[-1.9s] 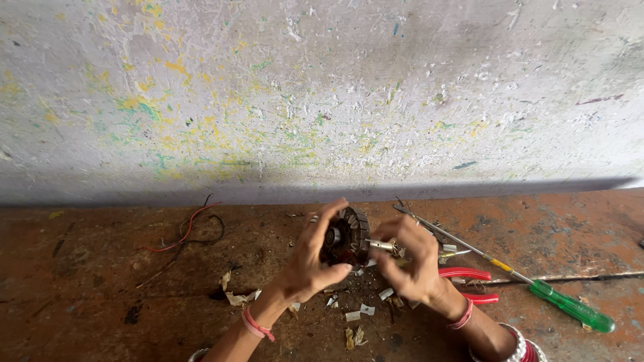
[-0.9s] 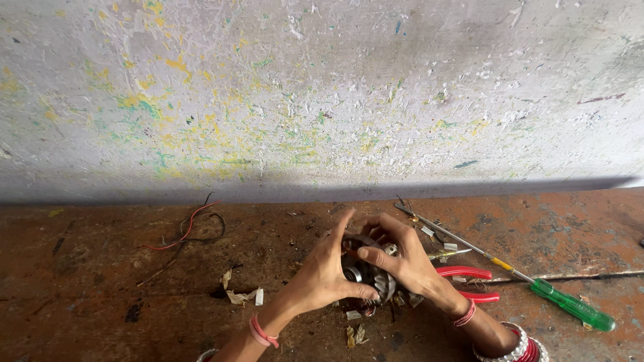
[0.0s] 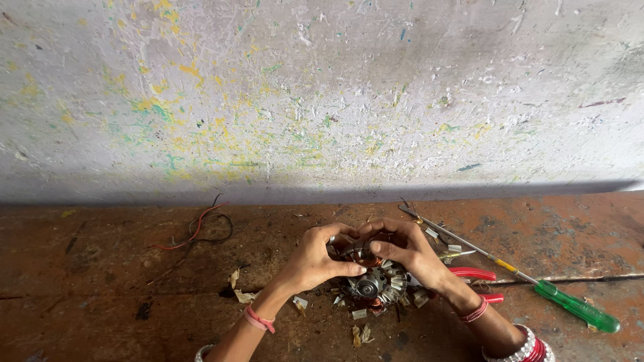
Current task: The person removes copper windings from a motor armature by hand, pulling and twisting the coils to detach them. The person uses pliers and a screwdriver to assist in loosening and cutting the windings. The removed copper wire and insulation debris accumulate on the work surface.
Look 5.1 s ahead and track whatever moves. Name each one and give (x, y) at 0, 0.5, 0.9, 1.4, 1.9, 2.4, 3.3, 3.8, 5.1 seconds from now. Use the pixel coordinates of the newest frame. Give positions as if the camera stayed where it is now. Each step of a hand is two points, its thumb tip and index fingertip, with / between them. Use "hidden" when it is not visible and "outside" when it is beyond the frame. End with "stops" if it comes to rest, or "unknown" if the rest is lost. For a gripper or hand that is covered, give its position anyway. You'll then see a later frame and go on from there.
motor armature with copper windings: (370, 276) (349, 259) (351, 257) (354, 259) (355, 260) (353, 257) (355, 260) (344, 252) (341, 241)
left hand: (359, 273)/(357, 241) (351, 248)/(336, 228) (353, 241)/(348, 232) (357, 241)/(351, 229) (352, 238)/(349, 231) (352, 239)/(352, 230) (359, 251)/(342, 230) (338, 234)/(329, 224) (341, 228)/(338, 224)
right hand: (372, 247)/(362, 234) (359, 267)/(356, 232) (359, 257)/(366, 225) (362, 256)/(370, 243) (380, 234)/(380, 236) (363, 256)/(371, 245) (391, 220)/(376, 216) (371, 244)/(371, 229) (367, 239)/(363, 229)

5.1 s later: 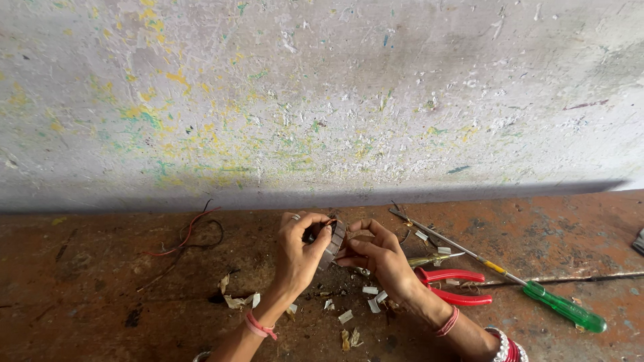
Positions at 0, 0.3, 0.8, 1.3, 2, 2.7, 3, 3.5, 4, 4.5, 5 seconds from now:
motor armature with copper windings: (330, 244) (326, 253) (328, 255) (330, 252) (332, 255) (335, 255) (334, 254) (332, 255) (337, 262) (333, 264) (329, 262)
left hand: (329, 231)/(327, 227) (325, 236)/(322, 230) (327, 233)/(325, 233) (329, 234)/(327, 235) (330, 233)/(329, 236) (329, 232)/(332, 237) (323, 229)/(326, 231) (322, 234)/(327, 235) (332, 237)/(331, 232) (338, 250)/(344, 236) (340, 248)/(330, 236)
right hand: (355, 242)/(352, 232) (347, 251)/(345, 243) (347, 249)/(345, 244) (347, 249)/(347, 247) (353, 249)/(349, 242) (352, 243)/(351, 235) (363, 236)/(358, 228) (349, 251)/(350, 240) (357, 240)/(354, 229) (357, 257)/(346, 255) (380, 235)/(362, 232)

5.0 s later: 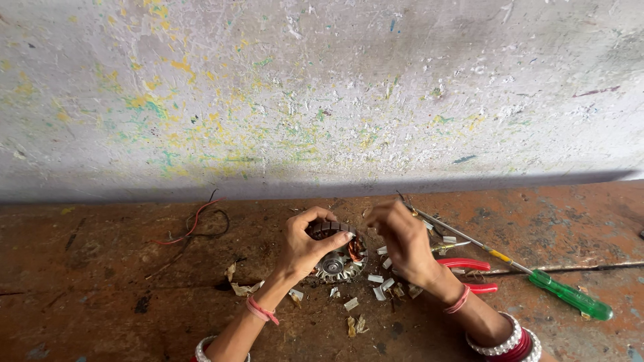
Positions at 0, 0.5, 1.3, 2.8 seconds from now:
motor armature with copper windings: (336, 252) (336, 256) (335, 246) (348, 265)
left hand: (347, 238)/(337, 227) (343, 231)/(338, 231) (353, 247)/(337, 232) (372, 276)/(356, 252)
right hand: (387, 225)/(369, 222) (358, 242)/(361, 236) (370, 243)/(365, 239) (372, 248)/(378, 250)

